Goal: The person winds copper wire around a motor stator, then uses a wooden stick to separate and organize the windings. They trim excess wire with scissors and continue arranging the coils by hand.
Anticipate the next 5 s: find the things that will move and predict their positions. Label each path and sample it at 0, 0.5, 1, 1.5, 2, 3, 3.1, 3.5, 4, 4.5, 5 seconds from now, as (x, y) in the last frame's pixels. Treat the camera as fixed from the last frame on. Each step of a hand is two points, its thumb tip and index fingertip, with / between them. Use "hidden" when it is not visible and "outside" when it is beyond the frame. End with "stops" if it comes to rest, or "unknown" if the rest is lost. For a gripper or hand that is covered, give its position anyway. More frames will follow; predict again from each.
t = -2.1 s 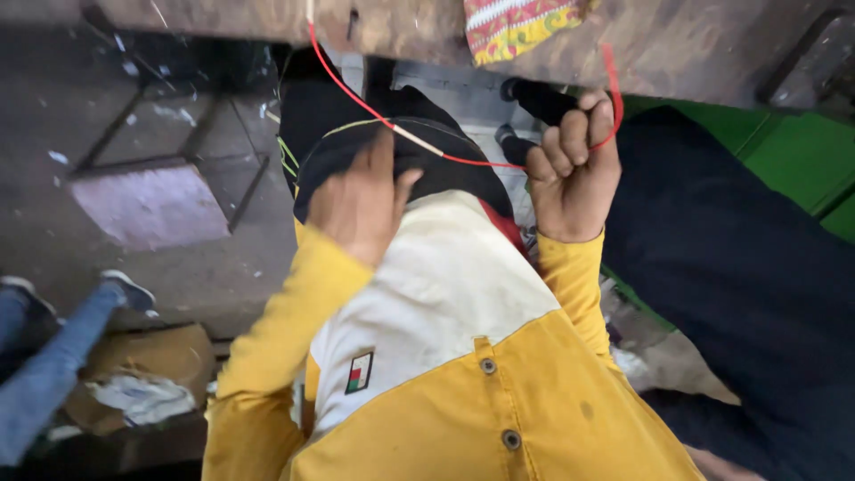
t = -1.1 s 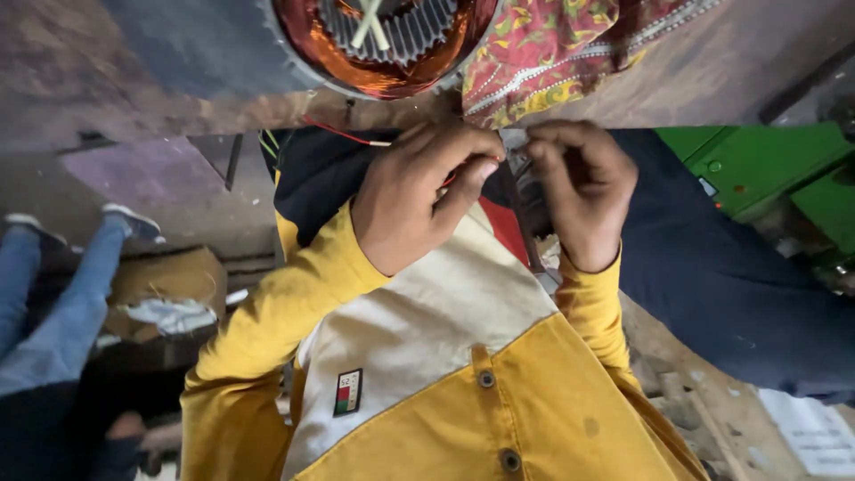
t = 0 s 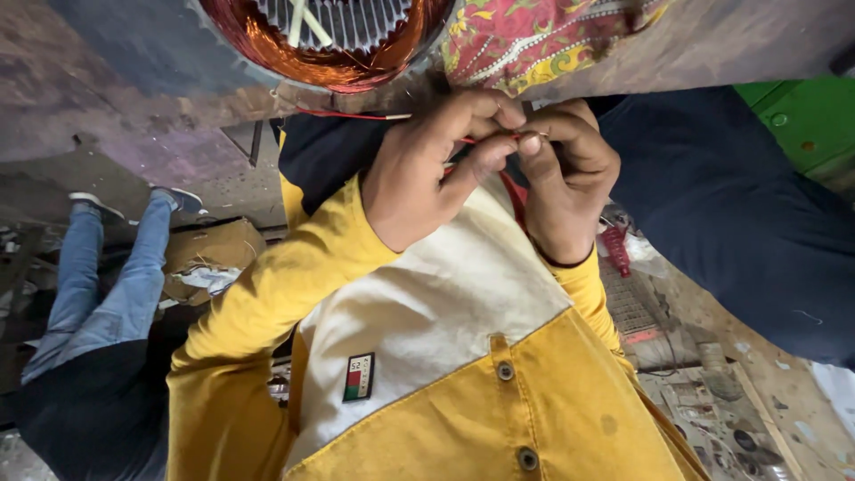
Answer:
red insulated wire: (468, 142) (371, 116) (351, 112) (349, 108) (340, 106) (478, 114) (481, 111) (471, 119) (467, 124) (464, 124) (459, 127)
left hand: (508, 148)/(509, 110) (492, 134)/(488, 120) (492, 128)/(493, 104) (494, 126)/(495, 98) (485, 125)/(487, 100) (490, 123)/(487, 99) (490, 122)/(486, 98) (475, 117)/(476, 101) (472, 131)/(475, 113) (485, 131)/(481, 105) (470, 130)/(474, 112)
right hand: (526, 141)/(523, 140) (498, 180)/(509, 166) (512, 160)/(514, 147) (534, 116)/(534, 107) (513, 155)/(521, 144) (512, 154)/(515, 144) (512, 158)/(515, 143) (503, 136)/(506, 124) (499, 129)/(504, 124) (500, 158)/(506, 147) (497, 131)/(500, 124)

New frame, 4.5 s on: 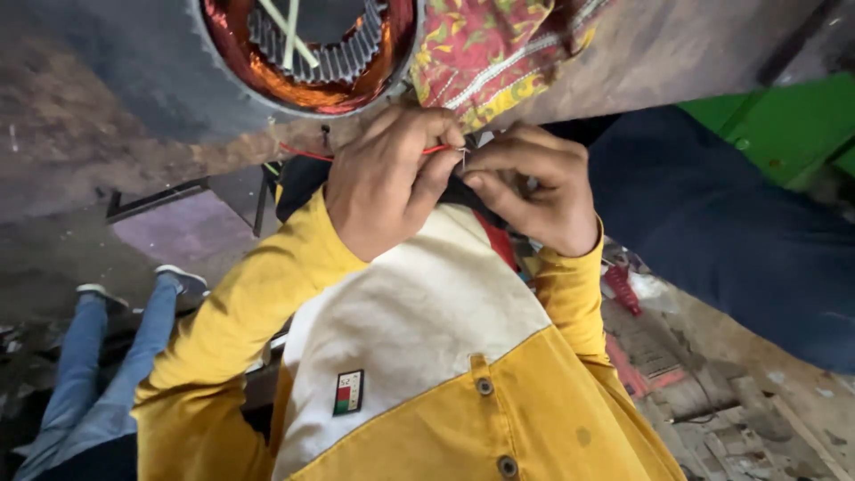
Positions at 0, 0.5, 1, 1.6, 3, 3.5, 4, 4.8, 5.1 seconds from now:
red insulated wire: (436, 150) (433, 154) (429, 152) (430, 156) (434, 142) (423, 147) (420, 139) (427, 175) (425, 184)
brass-handled scissors: hidden hidden hidden hidden outside (601, 73) (714, 191) (541, 179) (493, 175)
left hand: (457, 154)/(449, 130) (444, 156)/(445, 138) (443, 152)/(441, 133) (438, 161)/(435, 145) (452, 155)/(451, 126) (445, 154)/(446, 139) (457, 148)/(466, 130) (455, 95)/(469, 79) (462, 127)/(476, 108)
right hand: (480, 185)/(484, 174) (470, 155)/(471, 147) (459, 178)/(460, 165) (460, 162)/(464, 151) outside unknown

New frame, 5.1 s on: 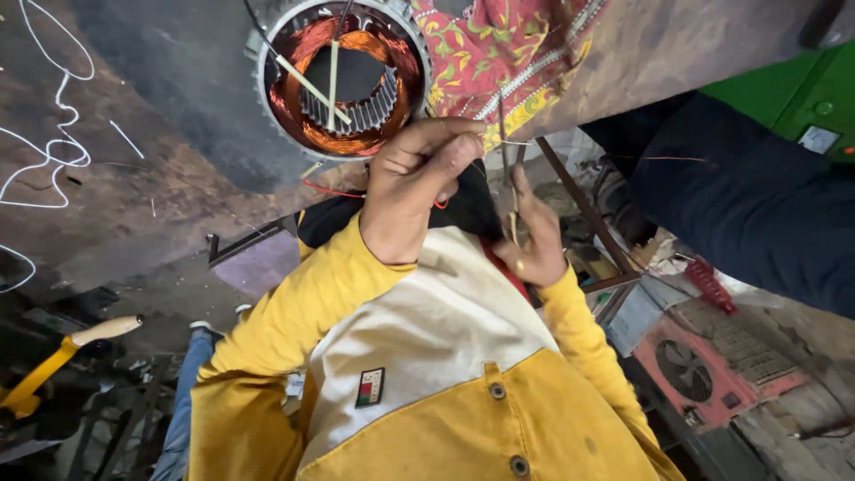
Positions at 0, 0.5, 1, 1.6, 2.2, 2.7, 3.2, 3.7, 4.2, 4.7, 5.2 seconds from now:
red insulated wire: (440, 204) (423, 162) (419, 159) (419, 190) (482, 227) (419, 219) (515, 262) (412, 203) (465, 217) (483, 220) (501, 183)
cream insulating sleeve: hidden hidden hidden hidden hidden (423, 246) (465, 279) (491, 232) (522, 175) (524, 209) (512, 188)
brass-handled scissors: (509, 187) (488, 156) (493, 151) (517, 73) (517, 73) (517, 73) (517, 73) (517, 73) (517, 73) (517, 73) hidden
left hand: (465, 150)/(477, 132) (461, 158)/(466, 135) (461, 155)/(463, 144) (453, 169)/(454, 150) (468, 218)/(453, 150) (395, 201)/(397, 171) (419, 273)/(414, 266) (370, 258)/(364, 224) (478, 153)/(481, 128) (492, 175)/(506, 153) (478, 181)/(493, 168)
right hand: (477, 237)/(498, 168) (450, 211)/(479, 125) (460, 198)/(508, 114) (527, 203)/(515, 188) outside (473, 251)/(466, 240) (446, 281)/(442, 247) unknown

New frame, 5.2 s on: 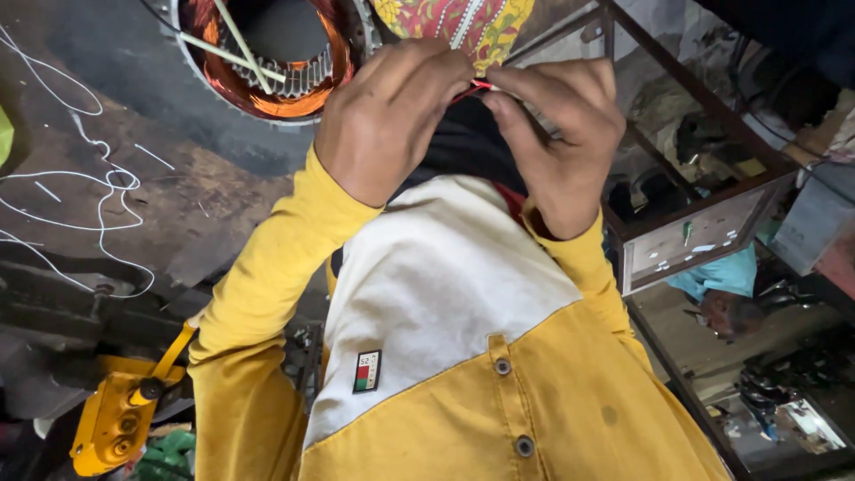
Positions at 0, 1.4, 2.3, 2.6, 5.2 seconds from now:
red insulated wire: (478, 86) (545, 97) (482, 107) (427, 128) (313, 91)
cream insulating sleeve: (497, 88) (498, 82) (478, 88) (467, 82) (319, 100)
left hand: (450, 92)/(455, 69) (443, 80)/(434, 61) (423, 91)/(436, 58) (339, 144)/(321, 128) unknown
right hand: (487, 101)/(500, 76) (495, 89)/(512, 72) (482, 107)/(487, 78) (486, 94)/(486, 80) (353, 88)/(335, 97)

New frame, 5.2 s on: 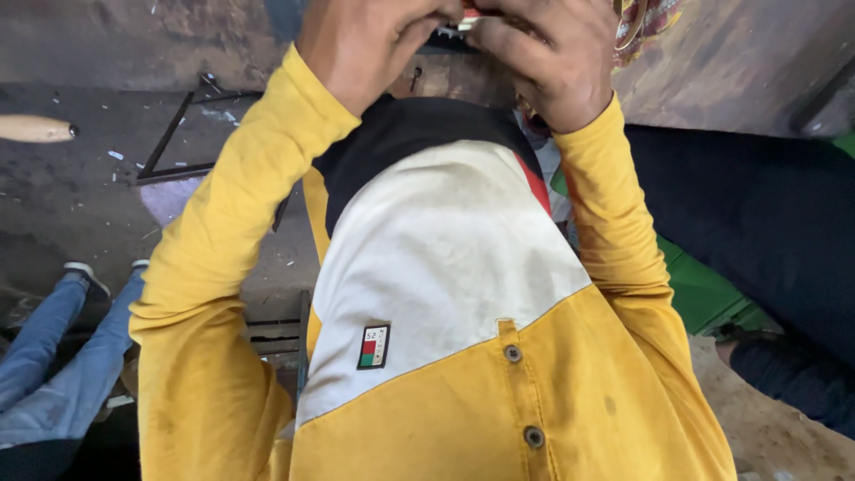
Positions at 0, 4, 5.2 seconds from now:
red insulated wire: (470, 13) (543, 75) hidden
cream insulating sleeve: (466, 24) (492, 26) (464, 16)
right hand: (497, 41)/(491, 33) (558, 0)/outside (480, 28)/(487, 5)

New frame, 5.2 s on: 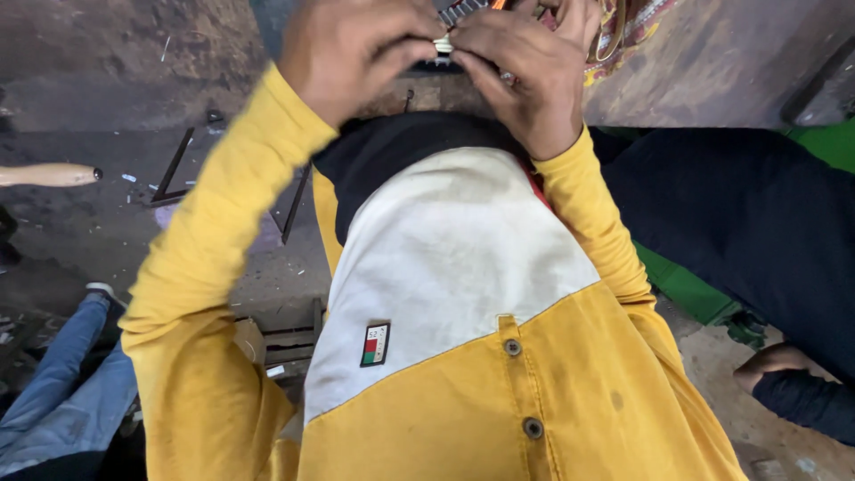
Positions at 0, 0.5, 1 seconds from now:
cream insulating sleeve: (444, 47) (452, 41) (484, 51)
right hand: (460, 56)/(464, 35) (470, 53)/(474, 36) (470, 53)/(479, 45)

